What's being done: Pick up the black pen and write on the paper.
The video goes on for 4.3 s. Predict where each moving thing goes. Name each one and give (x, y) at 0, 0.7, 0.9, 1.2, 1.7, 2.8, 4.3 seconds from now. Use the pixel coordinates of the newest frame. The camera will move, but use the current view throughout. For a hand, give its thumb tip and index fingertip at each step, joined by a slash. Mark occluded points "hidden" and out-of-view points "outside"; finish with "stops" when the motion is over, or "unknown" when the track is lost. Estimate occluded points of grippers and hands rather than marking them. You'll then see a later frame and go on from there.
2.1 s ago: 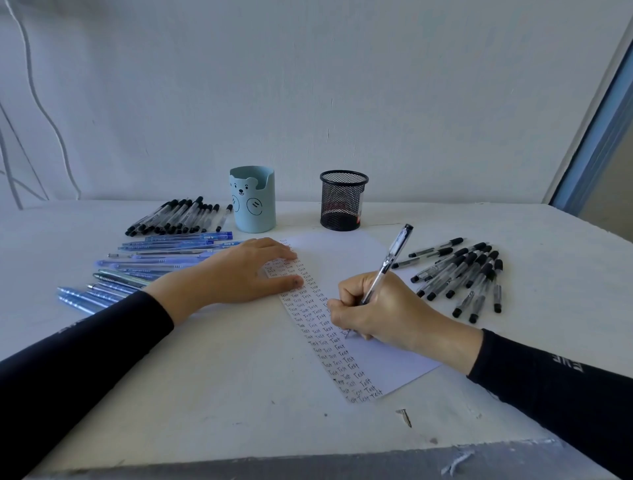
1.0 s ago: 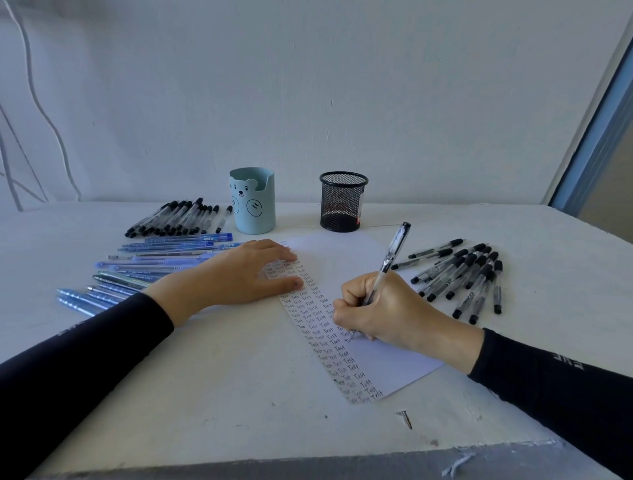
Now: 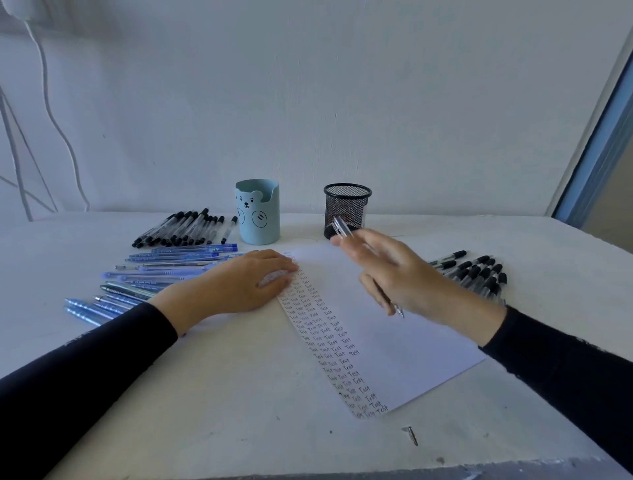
black pen with clear barrel: (368, 265) (335, 295) (339, 297) (339, 297) (270, 197) (221, 230) hidden
black pen with clear barrel: (435, 268) (435, 268) (435, 268) (422, 270) (399, 235) (390, 264) (385, 292)
left hand: (290, 279)/(299, 267) (276, 270)/(278, 259) (276, 271)/(278, 260) (310, 279)/(317, 267) (255, 214)/(259, 202) (244, 230)/(241, 235) (294, 289)/(293, 268)
right hand: (343, 242)/(334, 251) (322, 300)/(309, 286) (356, 268)/(333, 257) (411, 273)/(395, 262) (377, 232)/(377, 233) (335, 279)/(341, 285) (339, 329)/(370, 338)

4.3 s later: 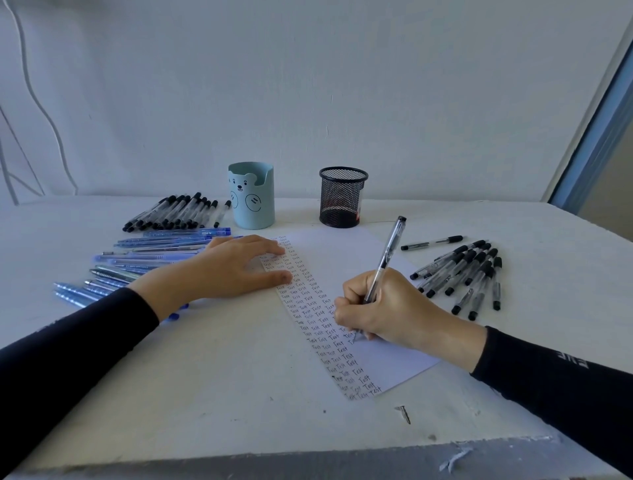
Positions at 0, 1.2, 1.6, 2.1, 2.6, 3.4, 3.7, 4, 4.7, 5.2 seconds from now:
black pen with clear barrel: (380, 274) (388, 264) (336, 239) (344, 249) (329, 277) (212, 149) (206, 207) (204, 211) hidden hidden
black pen with clear barrel: (432, 243) (432, 243) (432, 243) (432, 243) (432, 243) (392, 216) (388, 215) (392, 215) (387, 275) (383, 281)
left hand: (289, 273)/(287, 253) (289, 275)/(287, 253) (282, 262)/(286, 252) (280, 263)/(286, 252) (281, 261)/(286, 254) (210, 154)/(207, 155) (206, 206)/(199, 215) (211, 209)/(203, 223) (297, 277)/(292, 251) (297, 277)/(294, 251)
right hand: (334, 312)/(365, 321) (336, 271)/(360, 307) (333, 227)/(332, 242) (330, 257)/(312, 232) (347, 250)/(327, 240) (360, 210)/(364, 223) (352, 214)/(366, 218) (372, 191)/(343, 210) (331, 301)/(371, 319) (334, 316)/(367, 327)

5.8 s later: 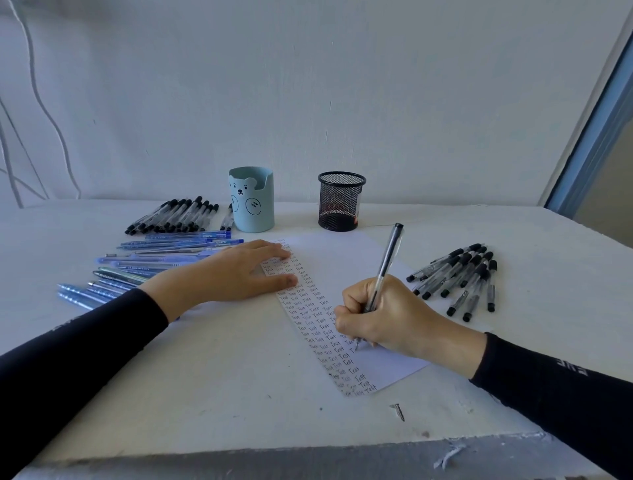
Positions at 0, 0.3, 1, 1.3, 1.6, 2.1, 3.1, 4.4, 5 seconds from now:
black pen with clear barrel: (379, 282) (381, 281) (378, 280) (379, 279) (362, 252) (338, 260) (330, 282) (196, 200) (204, 215)
bunch of black pens: (458, 277) (458, 277) (458, 277) (458, 277) (458, 277) (458, 277) (458, 277) (396, 246) (398, 247)
left hand: (295, 279)/(292, 255) (296, 279)/(292, 254) (297, 279)/(293, 254) (296, 279)/(292, 254) (290, 271)/(290, 254) (284, 274)/(279, 247) (303, 269)/(305, 259) (198, 198)/(186, 217) (220, 207)/(207, 220)
right hand: (336, 318)/(367, 326) (337, 317)/(372, 322) (339, 317)/(375, 319) (337, 311)/(374, 319) (335, 231)/(327, 249) (329, 262)/(316, 253) (395, 233)/(377, 237) (358, 250)/(347, 245) (358, 226)/(358, 198)

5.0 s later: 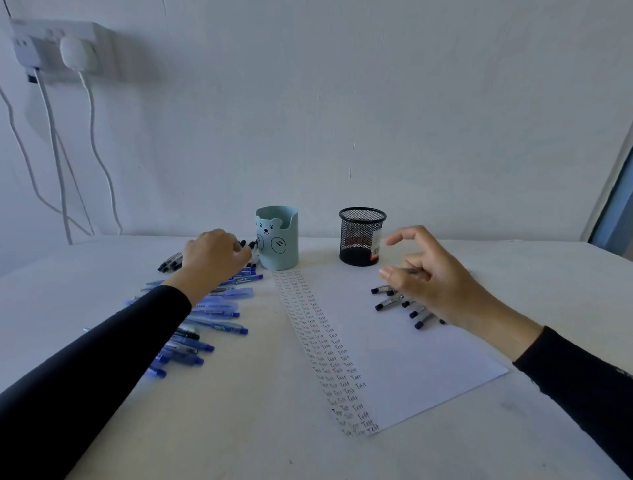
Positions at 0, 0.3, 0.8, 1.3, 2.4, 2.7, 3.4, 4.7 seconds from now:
black pen with clear barrel: (413, 271) (411, 275) (404, 322) (398, 328) (400, 325) (400, 324) (360, 290) (298, 244)
left hand: (246, 246)/(234, 258) (306, 300)/(303, 286) (315, 323)/(307, 288) (316, 323)/(307, 288) (316, 323)/(308, 288) (316, 323)/(307, 289) (291, 297)/(289, 281) (298, 252)/(301, 243)
right hand: (384, 274)/(384, 242) (394, 242)/(358, 250) (338, 345)/(380, 373) (344, 357)/(378, 379) (351, 358)/(382, 376) (352, 356)/(382, 375) (343, 291)/(329, 268) (400, 256)/(394, 252)

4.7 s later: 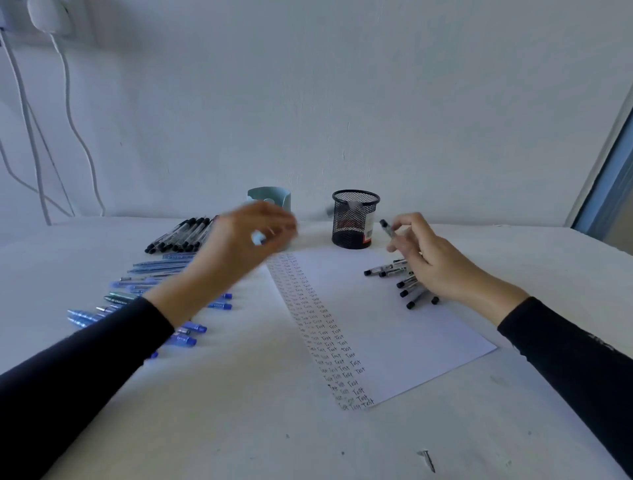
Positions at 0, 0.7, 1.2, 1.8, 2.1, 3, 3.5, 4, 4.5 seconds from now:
black pen with clear barrel: (292, 224) (222, 234) hidden hidden hidden hidden hidden hidden hidden
black pen with clear barrel: (404, 247) (382, 264) (401, 298) (395, 310) (394, 310) (396, 307) (404, 299) (343, 287) (339, 317)
left hand: (291, 232)/(295, 223) (230, 229)/(217, 244) (307, 298)/(295, 268) (309, 298)/(295, 270) (310, 298)/(296, 269) (309, 298)/(296, 270) (311, 298)/(296, 270) (289, 278)/(285, 265) (307, 282)/(306, 275)
right hand: (394, 237)/(388, 233) (350, 264)/(333, 265) (330, 327)/(366, 342) (339, 340)/(376, 358) (341, 342)/(379, 361) (348, 342)/(386, 358) (350, 306)/(373, 351) (328, 292)/(316, 282) (386, 266)/(374, 255)

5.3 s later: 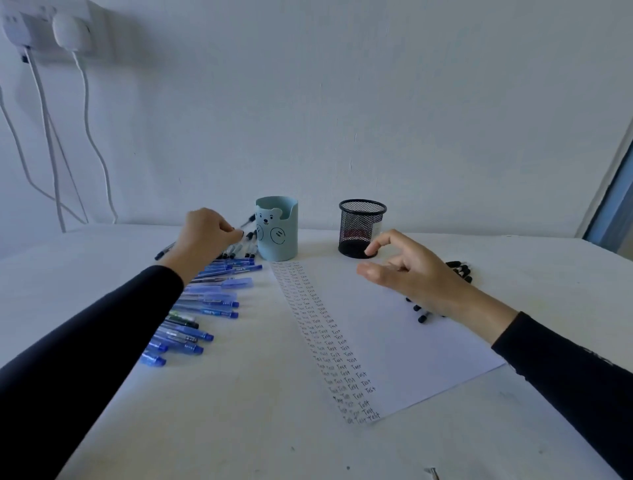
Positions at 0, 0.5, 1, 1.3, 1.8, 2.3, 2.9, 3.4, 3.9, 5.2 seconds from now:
black pen with clear barrel: (405, 266) (415, 262) (410, 306) (407, 318) (404, 322) (405, 321) (404, 318) (392, 297) (356, 301) (231, 224)
black pen with clear barrel: hidden hidden (425, 267) (425, 267) (425, 267) (425, 267) (425, 267) (425, 267) (425, 267) (390, 257)
left hand: (238, 231)/(226, 246) (244, 232)/(227, 247) (308, 315)/(306, 284) (309, 315)/(305, 283) (309, 315)/(306, 284) (309, 314)/(306, 284) (309, 315)/(306, 284) (308, 315)/(307, 284) (283, 286)/(289, 276) (236, 223)/(226, 235)
right hand: (361, 268)/(372, 258) (396, 227)/(355, 255) (334, 334)/(367, 344) (350, 354)/(393, 367) (351, 358)/(389, 370) (352, 361)/(388, 372) (356, 361)/(393, 369) (353, 294)/(368, 328) (345, 298)/(333, 300) (364, 255)/(367, 261)

